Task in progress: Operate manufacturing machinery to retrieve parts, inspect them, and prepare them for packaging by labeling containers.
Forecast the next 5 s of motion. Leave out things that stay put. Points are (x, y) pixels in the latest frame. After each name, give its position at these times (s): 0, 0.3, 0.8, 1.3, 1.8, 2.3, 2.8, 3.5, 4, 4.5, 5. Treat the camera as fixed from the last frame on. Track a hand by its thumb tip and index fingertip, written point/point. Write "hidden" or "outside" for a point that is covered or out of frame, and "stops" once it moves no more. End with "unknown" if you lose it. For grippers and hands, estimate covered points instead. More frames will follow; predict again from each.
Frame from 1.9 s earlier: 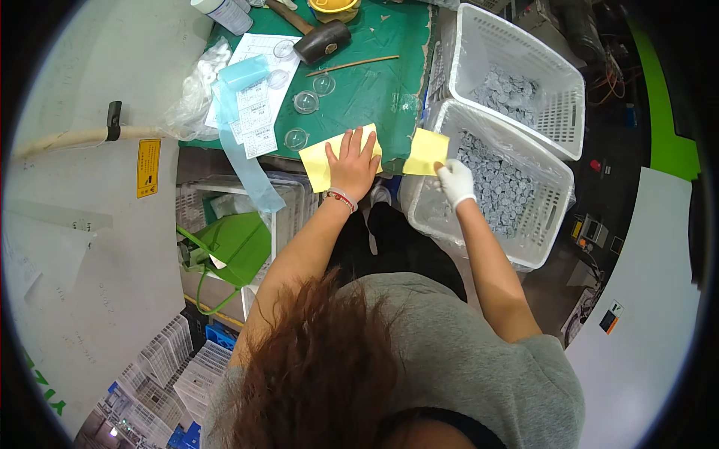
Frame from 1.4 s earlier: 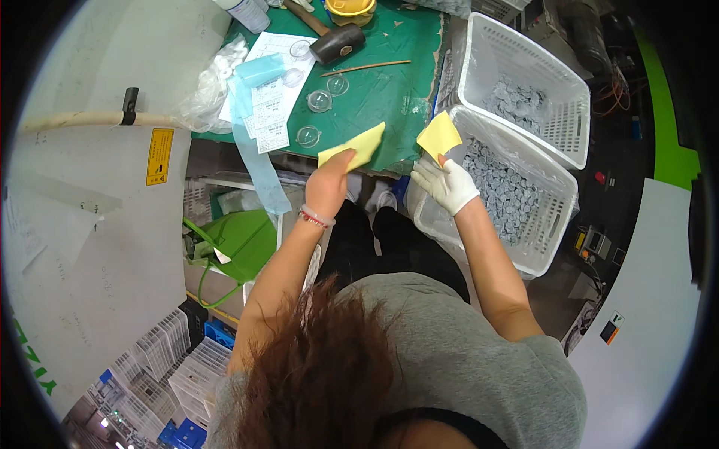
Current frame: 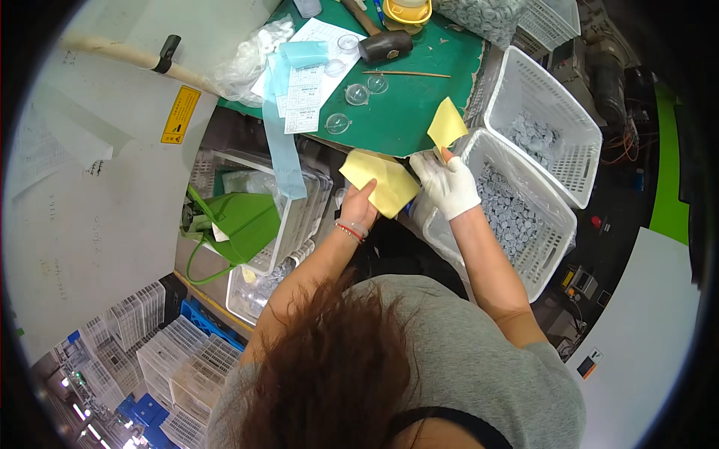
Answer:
large folded yellow paper: (381, 182) (387, 169) (397, 168) (402, 150) stops
small yellow paper slip: (446, 123) (431, 151) (413, 141) (421, 135) (419, 123) (415, 118) (414, 117) stops
blue pen: (379, 11) (379, 11) (379, 11) (379, 11) (379, 11) (368, 2) (408, 132) (464, 130) (474, 134) (456, 136) (426, 129)
left hand: (375, 180)/(373, 166) (395, 172)/(397, 160) (386, 171)/(390, 169) (404, 164)/(411, 142) (371, 6)/(369, 7) (367, 9)/(358, 11) (396, 147)/(394, 139) (401, 159)/(409, 144) (399, 158)/(408, 144) (402, 160)/(410, 140) (402, 154)/(411, 138)
right hand: (443, 150)/(428, 144) (441, 169)/(432, 165) (437, 150)/(438, 142) (432, 150)/(428, 138) (419, 151)/(418, 137) (404, 152)/(405, 135) (411, 148)/(412, 136) (487, 110)/(470, 118) (502, 113)/(485, 125) (490, 127)/(471, 130) (416, 121)/(424, 120)

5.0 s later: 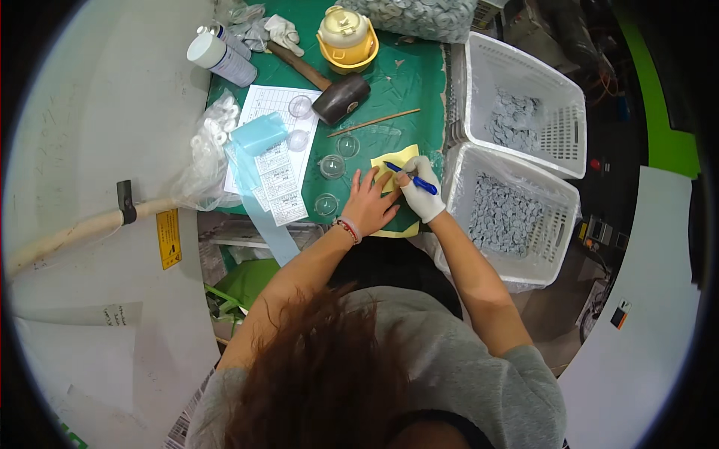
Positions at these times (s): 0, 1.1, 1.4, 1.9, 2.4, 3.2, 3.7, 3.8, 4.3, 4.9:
blue pen: (411, 177) (417, 187) (417, 185) (416, 187) (424, 183) (425, 184) (427, 183) (428, 184) (429, 185) (436, 184)

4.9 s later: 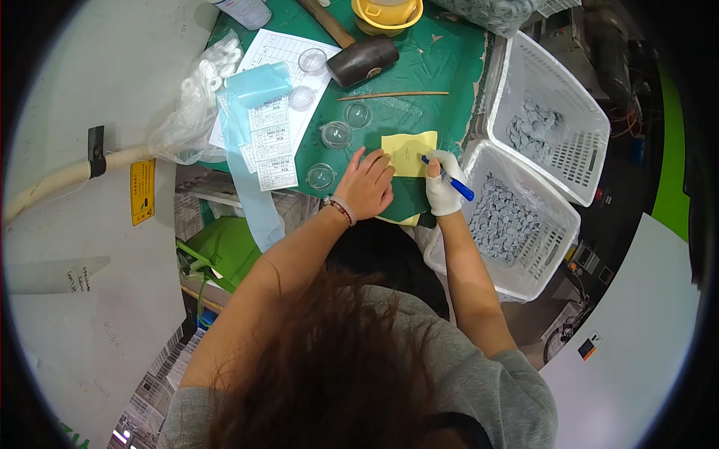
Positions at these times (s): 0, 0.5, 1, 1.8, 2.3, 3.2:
blue pen: (448, 178) (446, 179) (446, 180) (447, 178) (450, 181) (431, 170)
right hand: (427, 159)/(428, 157) (426, 161)/(428, 159) (427, 159)/(430, 159) (431, 159)/(431, 158) (432, 162)/(432, 162) (438, 159)/(436, 140)

